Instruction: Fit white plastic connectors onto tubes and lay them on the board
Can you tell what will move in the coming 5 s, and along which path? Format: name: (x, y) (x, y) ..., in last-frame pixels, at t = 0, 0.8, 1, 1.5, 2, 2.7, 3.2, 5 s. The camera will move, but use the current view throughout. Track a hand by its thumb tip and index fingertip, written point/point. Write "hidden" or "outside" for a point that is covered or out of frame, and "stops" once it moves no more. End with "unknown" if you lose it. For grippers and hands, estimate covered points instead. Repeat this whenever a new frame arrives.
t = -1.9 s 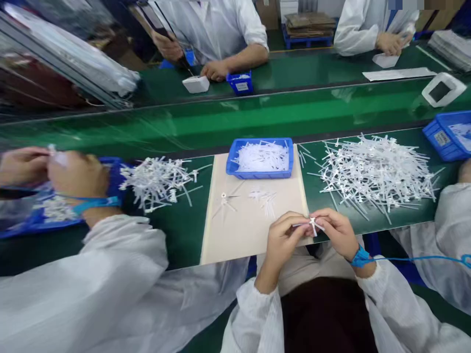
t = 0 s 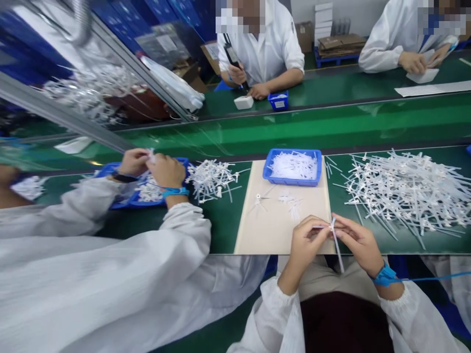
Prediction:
white plastic connector with tubes: (333, 227) (268, 199) stops
white plastic connector with tubes: hidden hidden hidden hidden (334, 202) (337, 221) (337, 225) (342, 224)
left hand: (328, 227)/(330, 231) (262, 202)/(266, 191) (274, 205)/(283, 197) (344, 208)/(348, 205) (341, 201)/(342, 196) (333, 216)/(332, 209) (284, 199)/(286, 193) (337, 247)/(342, 245)
right hand: (335, 231)/(329, 217) (336, 230)/(327, 224) (335, 230)/(325, 224) (335, 239)/(326, 240) (343, 239)/(331, 240) (343, 226)/(332, 222) (340, 226)/(334, 225) (340, 224)/(337, 220)

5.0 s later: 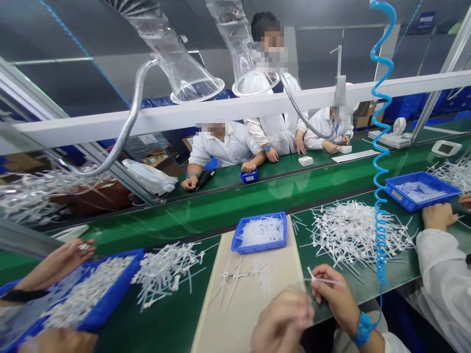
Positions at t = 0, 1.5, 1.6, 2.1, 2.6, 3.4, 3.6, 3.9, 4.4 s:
left hand: (300, 304)/(307, 301) (310, 282)/(314, 284) stops
right hand: (311, 281)/(311, 278) (314, 278)/(313, 281) (314, 279)/(313, 283) (316, 282)/(312, 291) (316, 285)/(311, 286) (315, 286)/(311, 289) (315, 285)/(311, 286) (315, 283)/(315, 281) (315, 284)/(313, 286)

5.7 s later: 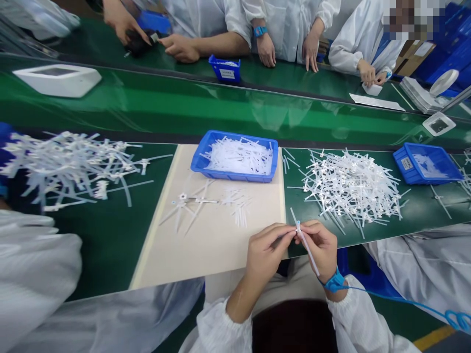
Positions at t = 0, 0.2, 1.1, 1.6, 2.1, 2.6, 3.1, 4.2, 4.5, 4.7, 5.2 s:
left hand: (293, 232)/(299, 234) (293, 232)/(300, 233) (291, 230)/(298, 231) (292, 229)/(294, 230) (287, 229)/(290, 231) (291, 230)/(293, 235) (294, 231)/(296, 236) (292, 230)/(296, 229) (285, 229)/(289, 231) (285, 229)/(287, 233) (290, 227)/(292, 230)
right hand: (299, 233)/(297, 233) (299, 234)/(297, 234) (298, 231)/(294, 237) (298, 229)/(296, 224) (301, 233)/(296, 221) (298, 235)/(290, 228) (300, 234)/(293, 229) (299, 227)/(292, 221) (302, 225)/(294, 217) (302, 228)/(298, 216) (299, 228)/(294, 224)

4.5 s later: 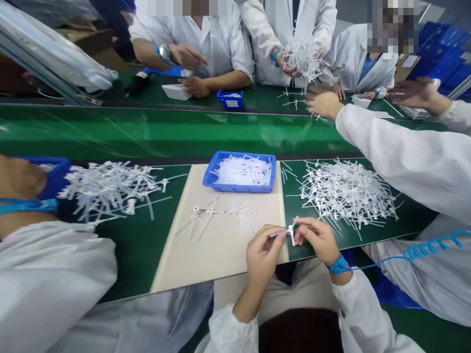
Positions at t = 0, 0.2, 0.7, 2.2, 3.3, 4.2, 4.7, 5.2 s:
white plastic connector with tubes: (291, 230) (290, 231) (294, 230) (292, 229) (295, 227) (203, 216) (207, 214) (207, 214)
left hand: (283, 233)/(287, 234) (283, 233)/(285, 236) (288, 231)/(290, 234) (291, 227)/(294, 232) (293, 228)/(295, 233) (194, 218)/(201, 215) (206, 217)/(199, 206) (297, 208)/(302, 201)
right hand: (299, 228)/(291, 222) (299, 231)/(295, 221) (296, 231)/(292, 228) (293, 229)/(293, 233) (295, 230)/(294, 233) (299, 227)/(292, 231) (297, 227)/(291, 231) (291, 235)/(288, 240)

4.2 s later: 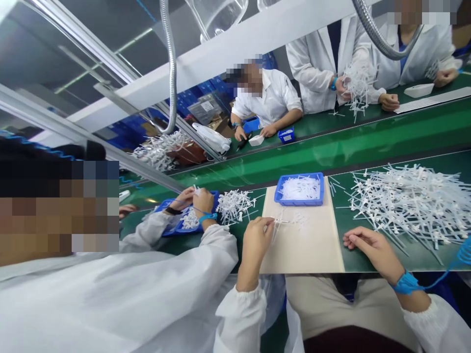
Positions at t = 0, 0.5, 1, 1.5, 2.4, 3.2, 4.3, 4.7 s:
white plastic connector with tubes: hidden hidden hidden hidden (354, 227) (351, 229) (346, 235) (345, 236)
left hand: (271, 223)/(275, 221) (278, 223)/(273, 215) (347, 217)/(351, 210) (352, 202)/(355, 198) (352, 235)/(349, 225) (294, 223)/(296, 221) (340, 236)/(341, 238) (342, 236)/(343, 240)
right hand: (349, 235)/(344, 238) (348, 234)/(343, 238) (342, 242)/(341, 247) (342, 240)/(340, 244) (354, 231)/(346, 222) (351, 231)/(344, 225) (346, 236)/(342, 233) (345, 237)/(343, 236)

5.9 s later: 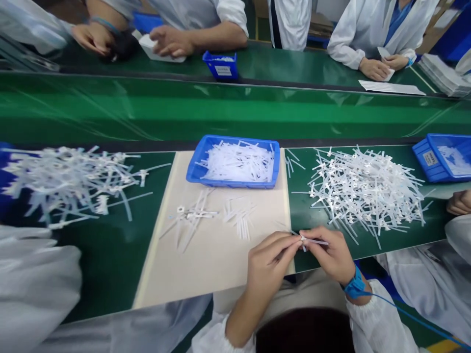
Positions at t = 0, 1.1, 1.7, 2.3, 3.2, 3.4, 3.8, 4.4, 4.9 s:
short translucent tube: (293, 242) (295, 242) (296, 244) (294, 243) (290, 242) (290, 242) (291, 244) (293, 246) (283, 244)
left hand: (297, 241)/(305, 243) (300, 242)/(304, 245) (299, 243)/(304, 245) (300, 244)/(306, 246) (300, 241)/(303, 242) (300, 242)/(302, 244) (300, 242)/(305, 250) (299, 242)/(305, 252) (289, 244)/(293, 247)

